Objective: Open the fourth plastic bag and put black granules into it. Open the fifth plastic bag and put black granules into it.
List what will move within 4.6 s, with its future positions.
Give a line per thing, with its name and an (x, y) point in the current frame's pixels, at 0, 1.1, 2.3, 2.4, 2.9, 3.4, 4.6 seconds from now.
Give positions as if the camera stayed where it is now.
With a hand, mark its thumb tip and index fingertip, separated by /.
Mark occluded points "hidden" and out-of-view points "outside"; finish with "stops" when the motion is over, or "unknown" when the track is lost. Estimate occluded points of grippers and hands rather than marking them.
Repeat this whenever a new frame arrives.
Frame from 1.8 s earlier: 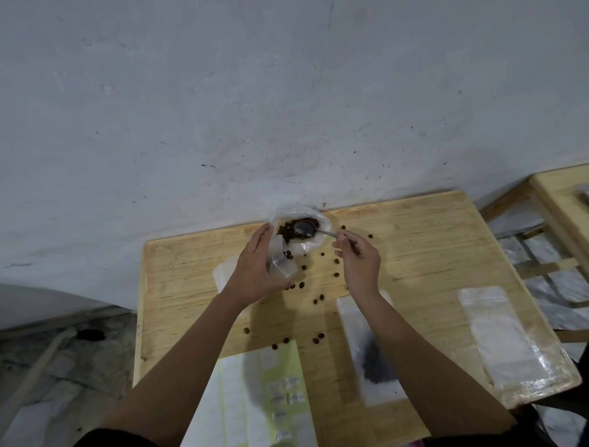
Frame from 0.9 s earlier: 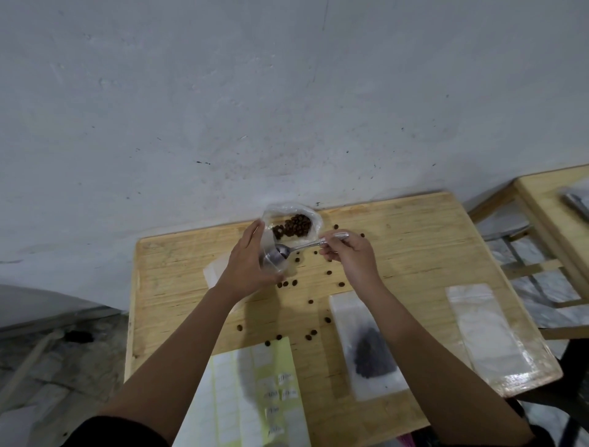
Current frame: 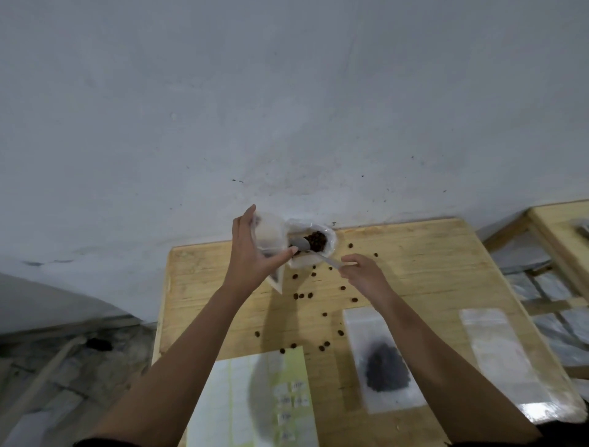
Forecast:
frosted zip plastic bag: (271, 249) (342, 259) (375, 256) (382, 262) (410, 313) (386, 359) (384, 362)
frosted zip plastic bag: (502, 356) (502, 356) (502, 356) (502, 356) (502, 356) (502, 356) (525, 352)
left hand: (295, 250)/(257, 206) (324, 220)/(320, 203) (367, 227)/(368, 216) (363, 229)/(368, 218) (395, 296)/(372, 264) (376, 350)/(351, 319) (484, 322)/(470, 309)
right hand: (340, 266)/(340, 259) (368, 222)/(369, 217) (382, 225)/(393, 220) (397, 230)/(401, 219) (423, 269)/(434, 257) (392, 350)/(397, 330) (523, 326)/(518, 313)

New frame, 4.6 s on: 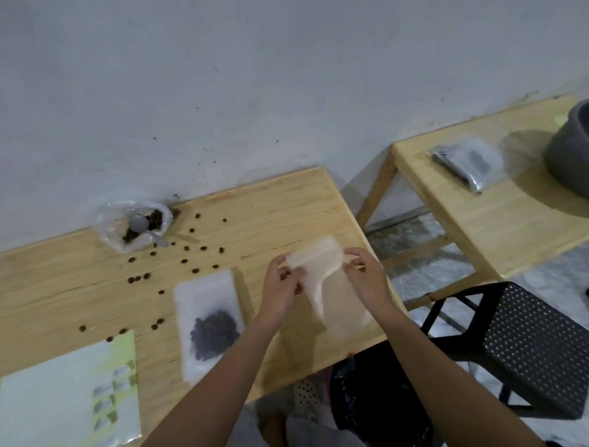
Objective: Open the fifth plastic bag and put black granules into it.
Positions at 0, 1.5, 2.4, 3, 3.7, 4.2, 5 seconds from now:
metal spoon: (150, 232) (150, 232) (150, 232) (150, 232) (150, 232) (150, 232) (134, 223)
frosted zip plastic bag: (331, 288) outside outside outside outside outside (57, 268)
left hand: (303, 267)/(294, 256) outside (28, 223)/(32, 204) outside/(20, 196) (56, 250)/outside (16, 236)/outside (108, 272)/(100, 223)
right hand: (343, 262)/(341, 251) outside (35, 201)/(24, 203) (47, 210)/(28, 206) (19, 186)/(1, 192) outside (151, 225)/(149, 225)

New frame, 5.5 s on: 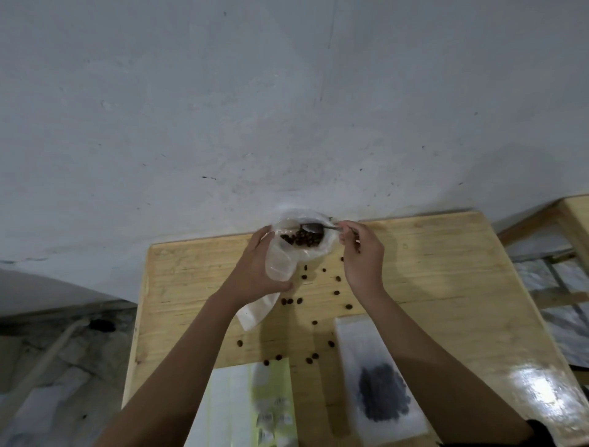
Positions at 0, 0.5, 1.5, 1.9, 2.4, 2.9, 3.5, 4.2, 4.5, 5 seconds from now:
metal spoon: (331, 228) (320, 246) (337, 233) (337, 237) (325, 252) (337, 248) (334, 244) (329, 245) (330, 238) (322, 231)
frosted zip plastic bag: (270, 281) (271, 284) (273, 283) (279, 285) (278, 286) (273, 285) (275, 294) (271, 300) (269, 299) (272, 310)
left hand: (298, 285)/(274, 231) (300, 292)/(281, 232) (304, 292)/(273, 233) (308, 295)/(284, 233) (305, 295)/(287, 234) (304, 292)/(272, 232) (310, 299)/(273, 237) (300, 279)/(268, 243) (302, 288)/(269, 243) (302, 287)/(270, 250)
right hand: (348, 228)/(340, 221) (344, 248)/(335, 246) (353, 232)/(342, 228) (356, 243)/(348, 237) (351, 260)/(345, 256) (372, 245)/(364, 244) (356, 243)/(345, 239) (357, 237)/(344, 236) (347, 240)/(336, 237) (336, 247)/(327, 234)

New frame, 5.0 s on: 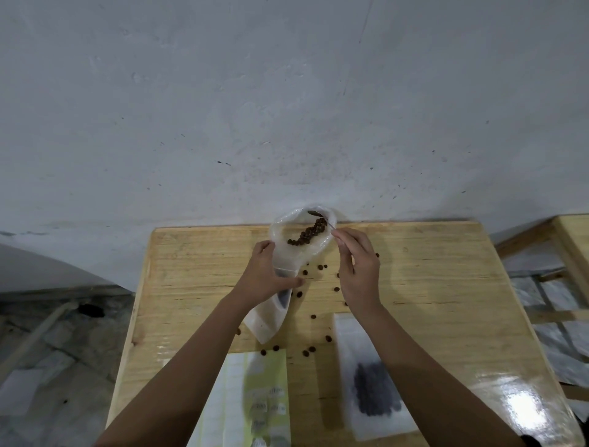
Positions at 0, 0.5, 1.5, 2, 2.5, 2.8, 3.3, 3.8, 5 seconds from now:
metal spoon: (329, 225) (328, 229) (327, 251) (334, 252) (343, 242) (325, 258) (327, 257) (326, 256) (341, 253)
frosted zip plastic bag: (273, 300) (271, 298) (273, 289) (274, 289) (275, 284) (279, 280) (274, 281) (273, 284) (269, 280)
left hand: (305, 279)/(275, 241) (303, 280)/(276, 242) (303, 288)/(281, 234) (309, 287)/(278, 231) (305, 290)/(280, 234) (304, 292)/(287, 235) (303, 288)/(277, 233) (309, 288)/(279, 232) (299, 285)/(274, 230)
right hand: (343, 241)/(334, 228) (340, 243)/(332, 231) (353, 258)/(348, 254) (368, 242)/(357, 242) (363, 250)/(356, 245) (348, 266)/(341, 262) (354, 264)/(350, 261) (357, 249)/(348, 248) (370, 259)/(364, 256)

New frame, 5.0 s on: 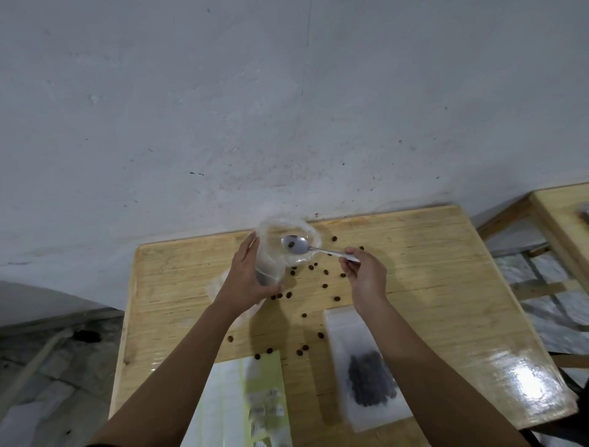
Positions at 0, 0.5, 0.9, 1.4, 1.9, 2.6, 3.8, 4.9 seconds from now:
metal spoon: (322, 250) (333, 243) (396, 243) (386, 243) (380, 243) (384, 252) stops
frosted zip plastic bag: (256, 284) (258, 287) (261, 287) (263, 285) (259, 288) (255, 271) (256, 268) (371, 257)
left hand: (285, 285)/(256, 235) (288, 280)/(257, 233) (292, 278)/(259, 233) (292, 277)/(258, 233) (292, 281)/(256, 235) (283, 275)/(243, 222) (241, 217)/(238, 202) (354, 211)/(355, 196)
right hand: (352, 252)/(346, 250) (366, 248)/(360, 245) (402, 263)/(404, 256) (394, 267)/(389, 257) (395, 273)/(387, 260) (282, 258)/(275, 245) (262, 221)/(271, 203) (366, 211)/(370, 212)

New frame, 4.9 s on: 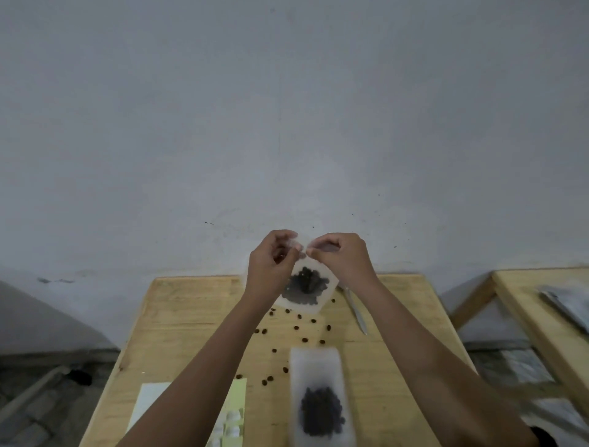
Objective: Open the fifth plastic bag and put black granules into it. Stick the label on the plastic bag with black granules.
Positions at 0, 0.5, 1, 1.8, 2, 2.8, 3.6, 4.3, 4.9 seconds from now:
frosted zip plastic bag: (306, 278) (273, 271) (270, 283) (255, 310) (223, 323) (183, 364) (215, 318) (204, 311) (197, 307)
small white label sticker: (234, 417) (234, 417) (234, 417) (234, 417) (234, 417) (235, 409) (211, 290) (200, 288) (196, 282)
left hand: (296, 247)/(296, 237) (271, 243)/(270, 231) (266, 249)/(265, 236) (254, 294)/(244, 253) (220, 307)/(218, 283) (176, 355)/(165, 333) (208, 314)/(208, 282) (197, 305)/(194, 275) (185, 283)/(185, 270)
right hand: (304, 248)/(306, 248) (287, 249)/(286, 243) (289, 256)/(293, 246) (277, 266)/(287, 257) (261, 297)/(269, 288) (238, 403)/(237, 405) (212, 286)/(217, 288) (199, 284)/(228, 270) (205, 276)/(216, 257)

